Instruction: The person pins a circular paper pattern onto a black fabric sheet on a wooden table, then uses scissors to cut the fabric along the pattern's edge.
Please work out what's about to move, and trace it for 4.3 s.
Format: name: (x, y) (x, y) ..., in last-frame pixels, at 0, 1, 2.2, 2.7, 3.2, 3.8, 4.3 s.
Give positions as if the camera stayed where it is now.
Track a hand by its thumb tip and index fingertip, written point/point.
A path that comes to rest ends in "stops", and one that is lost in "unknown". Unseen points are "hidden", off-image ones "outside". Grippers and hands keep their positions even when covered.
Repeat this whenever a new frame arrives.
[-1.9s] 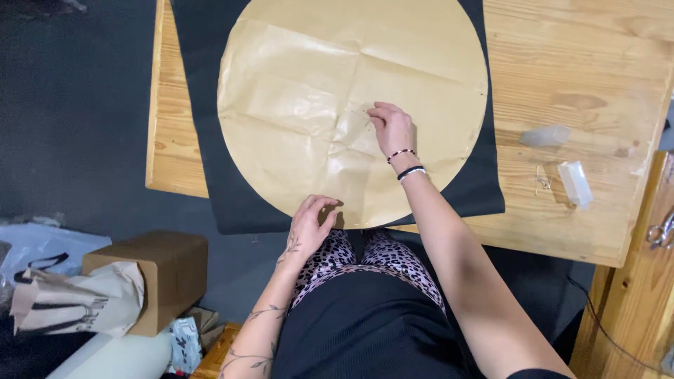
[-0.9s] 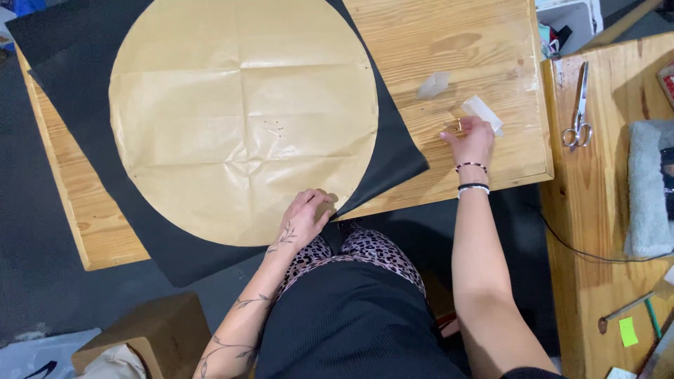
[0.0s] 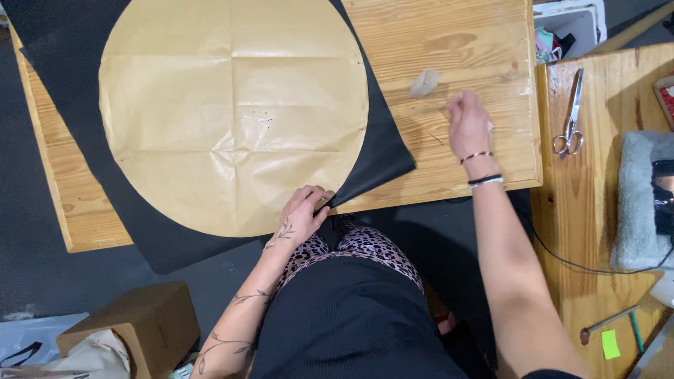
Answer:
round tan paper pattern: (234, 105) (236, 109) (257, 115) (257, 115) (257, 115) (257, 115) (245, 121)
black fabric sheet: (132, 216) (134, 218) (157, 223) (157, 223) (157, 223) (157, 223) (140, 224)
sewing pin: hidden hidden (393, 157) (247, 221) (219, 210) (199, 231) (200, 231)
left hand: (328, 209)/(329, 198) (325, 211)/(329, 199) (266, 205)/(269, 186) (229, 259)/(233, 222) (211, 258)/(205, 219) (193, 269)/(173, 230) (193, 263)/(171, 231)
right hand: (451, 104)/(454, 106) (440, 75)/(435, 71) (398, 148)/(394, 144) (245, 223)/(246, 217) (220, 211)/(220, 207) (200, 235)/(201, 230) (202, 234)/(205, 231)

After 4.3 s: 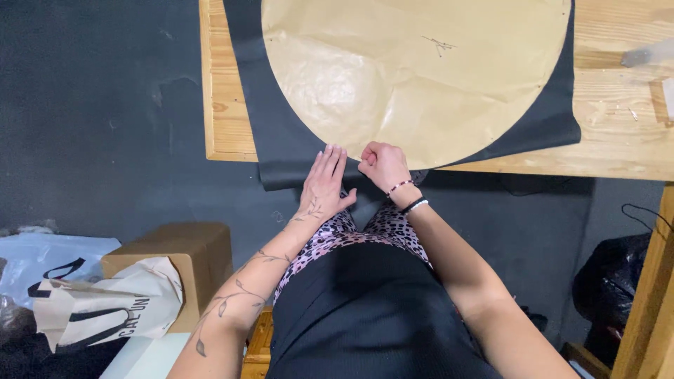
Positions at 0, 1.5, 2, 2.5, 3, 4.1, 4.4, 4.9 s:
round tan paper pattern: (413, 53) (410, 36) (410, 36) (410, 36) (410, 36) (410, 36) (395, 58) (395, 64)
black fabric sheet: (279, 142) (286, 150) (286, 150) (286, 150) (286, 150) (286, 150) (286, 151) (288, 159)
sewing pin: hidden hidden hidden (556, 84) (293, 94) stops
left hand: (354, 192)/(346, 151) (372, 183)/(371, 149) (384, 158)/(392, 139) (294, 75)/(303, 68) (266, 83)/(272, 63) (269, 95)/(276, 69) (270, 102)/(275, 71) (271, 111)/(276, 80)
right hand: (362, 163)/(364, 161) (500, 135)/(517, 130) (599, 108)/(599, 120) (550, 99)/(557, 89) (289, 97)/(294, 96) (287, 103)/(293, 104) (290, 103)/(293, 103) (290, 98)/(292, 100)

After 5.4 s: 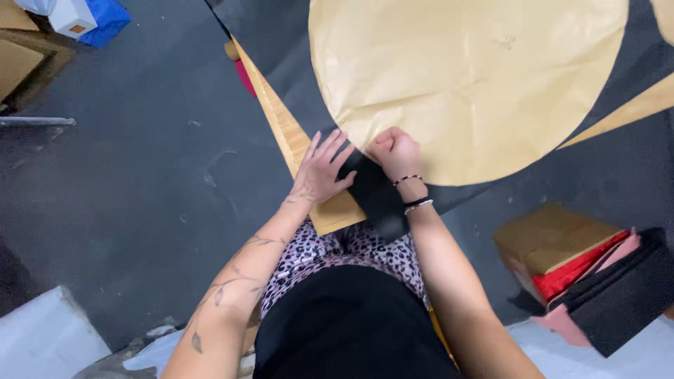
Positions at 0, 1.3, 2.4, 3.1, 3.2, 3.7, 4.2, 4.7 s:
round tan paper pattern: (465, 63) (465, 63) (465, 63) (429, 70) (427, 74) (452, 62) stops
black fabric sheet: (374, 192) (374, 192) (374, 192) outside outside outside stops
sewing pin: hidden (420, 98) (317, 89) (318, 86) (317, 84) hidden hidden hidden
left hand: (356, 171)/(354, 146) (380, 136)/(397, 115) (292, 93)/(307, 62) (292, 88)/(308, 62) (295, 84)/(308, 58) (292, 83)/(309, 65) (292, 102)/(318, 91) (366, 123)/(395, 103)
right hand: (367, 148)/(379, 144) (421, 94)/(422, 103) (312, 91)/(316, 92) (314, 90)/(316, 88) (314, 87)/(317, 85) (357, 128)/(368, 122) (339, 134)/(349, 126) (396, 145)/(402, 147)

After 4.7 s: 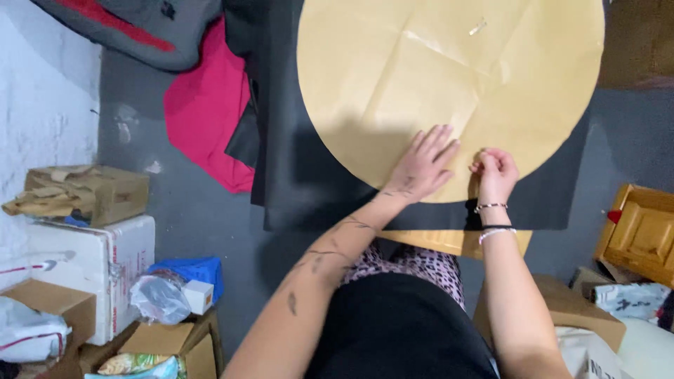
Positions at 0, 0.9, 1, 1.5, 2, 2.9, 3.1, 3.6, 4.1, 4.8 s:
round tan paper pattern: (449, 72) (449, 72) (449, 72) (449, 72) (449, 72) (449, 72) (449, 72) (449, 72) (449, 72) (448, 46)
black fabric sheet: (300, 187) (300, 187) (300, 187) (300, 187) (300, 187) (300, 187) (300, 187) (300, 187) (300, 187) (320, 164)
left hand: (453, 172)/(459, 141) (483, 138)/(490, 101) (452, 120)/(452, 84) (332, 76)/(329, 39) (313, 79)/(310, 51) (315, 68)/(311, 23) (327, 39)/(322, 17) (336, 21)/outside (334, 19)/outside (327, 13)/outside
right hand: (480, 153)/(485, 150) (570, 114)/(568, 115) (571, 114)/(568, 116) (567, 116)/(571, 109) (559, 108)/(563, 111) (547, 96)/(552, 94) (387, 33)/(390, 28) outside outside outside

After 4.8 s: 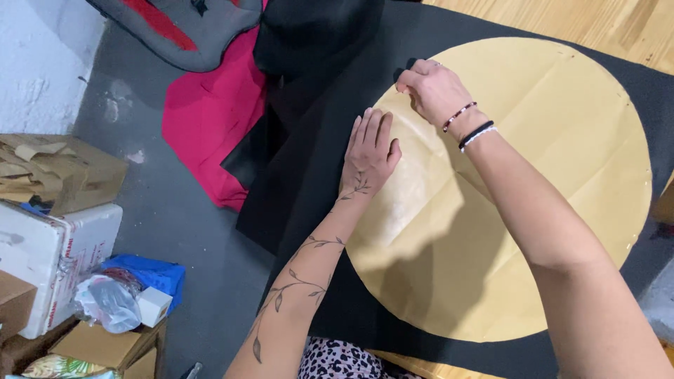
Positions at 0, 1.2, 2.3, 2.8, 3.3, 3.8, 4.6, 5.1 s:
round tan paper pattern: (497, 189) (498, 187) (482, 196) (482, 196) (482, 196) (482, 196) (483, 213) (482, 226)
black fabric sheet: (348, 305) (346, 305) (338, 331) (338, 331) (338, 331) (338, 331) (332, 323) (330, 315)
sewing pin: hidden hidden hidden (469, 249) (357, 263) (351, 271) stops
left hand: (394, 139)/(389, 115) (396, 138)/(390, 113) (415, 222)/(421, 181) (352, 276)/(354, 254) (353, 284)/(347, 261) (353, 281)/(347, 255) (353, 282)/(347, 257) (354, 286)/(347, 261)
right hand: (415, 86)/(403, 88) (408, 97)/(397, 84) (536, 193)/(540, 194) (467, 250)/(471, 248) (356, 268)/(359, 264) (353, 276)/(356, 272) (356, 268)/(355, 265) (350, 266)/(367, 265)

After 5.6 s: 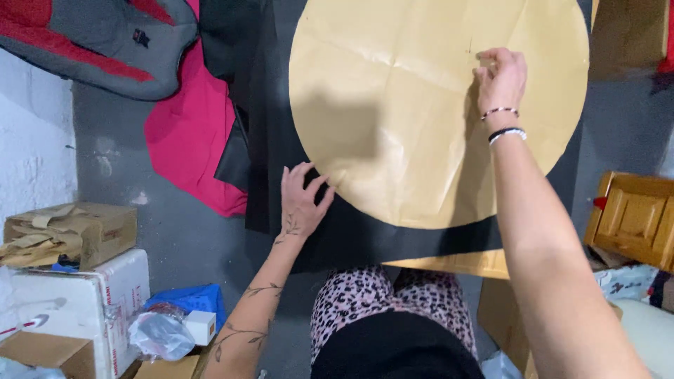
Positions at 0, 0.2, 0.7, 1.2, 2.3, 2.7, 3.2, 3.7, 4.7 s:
black fabric sheet: (332, 234) (332, 234) (332, 234) (332, 234) (308, 225) (306, 217) stops
sewing pin: hidden (475, 68) (437, 80) (303, 114) (297, 117) hidden hidden hidden hidden
left hand: (332, 187)/(326, 177) (308, 146)/(306, 144) (320, 118)/(317, 90) (302, 130)/(300, 93) (297, 127)/(296, 106) (300, 131)/(295, 100) (410, 155)/(385, 112) (547, 166)/(519, 136) (547, 163)/(527, 135)
right hand: (481, 70)/(480, 58) (478, 69)/(478, 64) (440, 84)/(441, 85) (306, 119)/(306, 117) (300, 118)/(302, 117) (303, 108)/(318, 113) (475, 166)/(486, 170) (565, 246)/(573, 241) (552, 96)/(552, 90)

